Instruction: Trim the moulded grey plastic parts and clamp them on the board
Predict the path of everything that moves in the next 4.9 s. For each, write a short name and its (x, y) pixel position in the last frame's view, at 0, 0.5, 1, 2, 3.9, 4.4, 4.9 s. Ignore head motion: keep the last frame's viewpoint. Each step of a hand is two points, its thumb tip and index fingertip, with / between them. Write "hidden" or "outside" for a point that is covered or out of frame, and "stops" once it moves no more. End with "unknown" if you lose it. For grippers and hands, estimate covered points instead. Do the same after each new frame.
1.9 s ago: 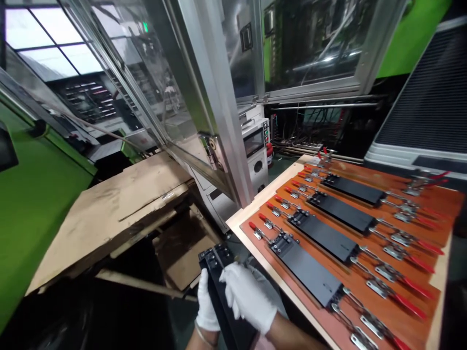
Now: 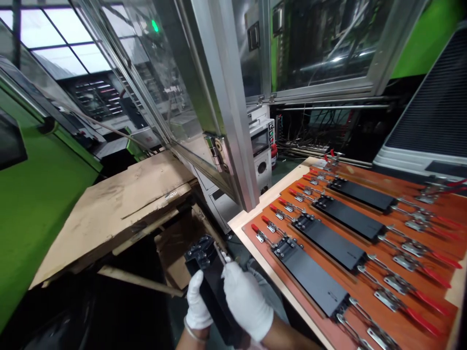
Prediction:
dark grey moulded plastic part: (216, 293) (217, 294) (219, 293) (218, 285) (219, 280) (217, 277) (211, 269)
thin metal trimming tool: (223, 260) (219, 269) (227, 259) (232, 261) (219, 254) (220, 259) (222, 279)
left hand: (203, 272)/(213, 267) (200, 269)/(216, 260) (200, 266)/(215, 256) (196, 268)/(205, 257) (203, 268)/(210, 266) (204, 265)/(211, 262) (202, 263)/(207, 251)
right hand: (229, 271)/(224, 279) (231, 270)/(226, 278) (231, 268)/(226, 281) (238, 269)/(233, 282) (220, 273)/(217, 280) (221, 273)/(219, 285) (232, 292)/(227, 304)

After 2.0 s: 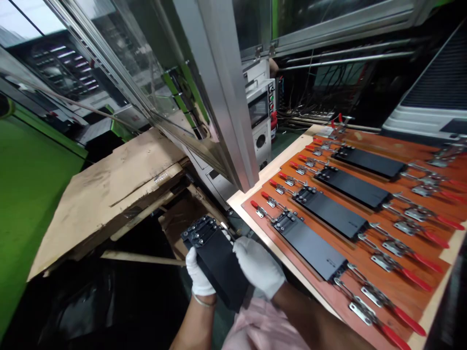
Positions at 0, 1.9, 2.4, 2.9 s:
dark grey moulded plastic part: (218, 262) (219, 258) (217, 256) (210, 249)
thin metal trimming tool: (231, 239) (217, 234) (218, 239) (221, 259)
left hand: (195, 249)/(202, 238) (201, 248)/(208, 246) (203, 246)/(210, 242) (199, 244)/(204, 232)
right hand: (238, 246)/(233, 258) (220, 252)/(216, 259) (220, 252)/(218, 264) (232, 271)/(227, 281)

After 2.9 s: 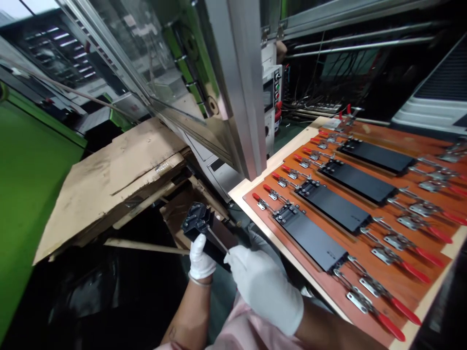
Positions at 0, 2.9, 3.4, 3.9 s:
dark grey moulded plastic part: (212, 238) (223, 256) (225, 266) (231, 266)
thin metal trimming tool: (223, 248) (244, 213) (242, 213) (244, 218)
left hand: (201, 233)/(206, 222) (198, 257)/(209, 249) unknown
right hand: (233, 259)/(228, 269) (230, 222)/(238, 233) (224, 231)/(231, 226) (226, 226)/(232, 218)

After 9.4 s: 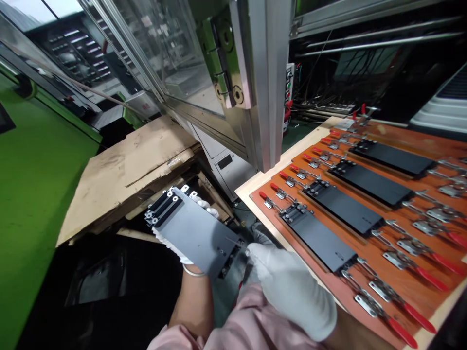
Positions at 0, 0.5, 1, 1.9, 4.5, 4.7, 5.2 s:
dark grey moulded plastic part: hidden hidden hidden (195, 230) (228, 231) (231, 232) (232, 230)
thin metal trimming tool: (244, 250) (246, 246) (238, 254) (235, 258) (242, 251) (244, 268) (237, 251)
right hand: (264, 254)/(250, 257) (264, 250)/(252, 252) (263, 260)/(251, 270) (259, 264)/(248, 274) (264, 257)/(247, 260) (263, 266)/(252, 278) (260, 260)/(242, 262)

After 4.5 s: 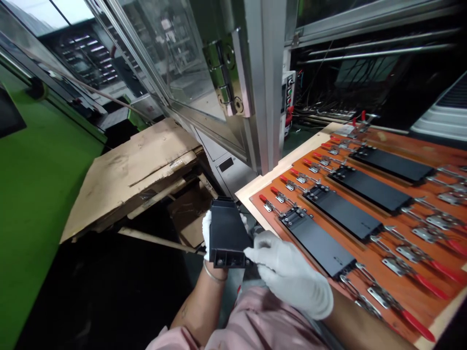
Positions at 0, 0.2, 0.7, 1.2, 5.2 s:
dark grey moulded plastic part: (228, 232) (232, 233) (232, 232) (212, 227) (217, 233)
thin metal trimming tool: (242, 252) (243, 269) (236, 251) (264, 265) (253, 262)
left hand: (214, 210)/(232, 215) (216, 210)/(229, 216) (217, 209)/(230, 213) (185, 208)/(209, 200) (201, 207)/(222, 199)
right hand: (263, 259)/(246, 261) (261, 268)/(251, 279) (259, 261)/(241, 263) (282, 269)/(276, 282) (278, 270)/(263, 276)

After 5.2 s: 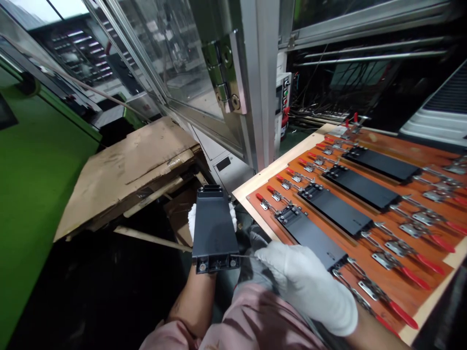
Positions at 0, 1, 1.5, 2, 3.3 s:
thin metal trimming tool: (249, 257) (248, 264) (245, 261) (235, 251) (257, 239)
right hand: (273, 263)/(258, 269) (277, 267)/(260, 272) (267, 263)/(258, 271) (258, 252)/(242, 255) (247, 251)/(251, 242)

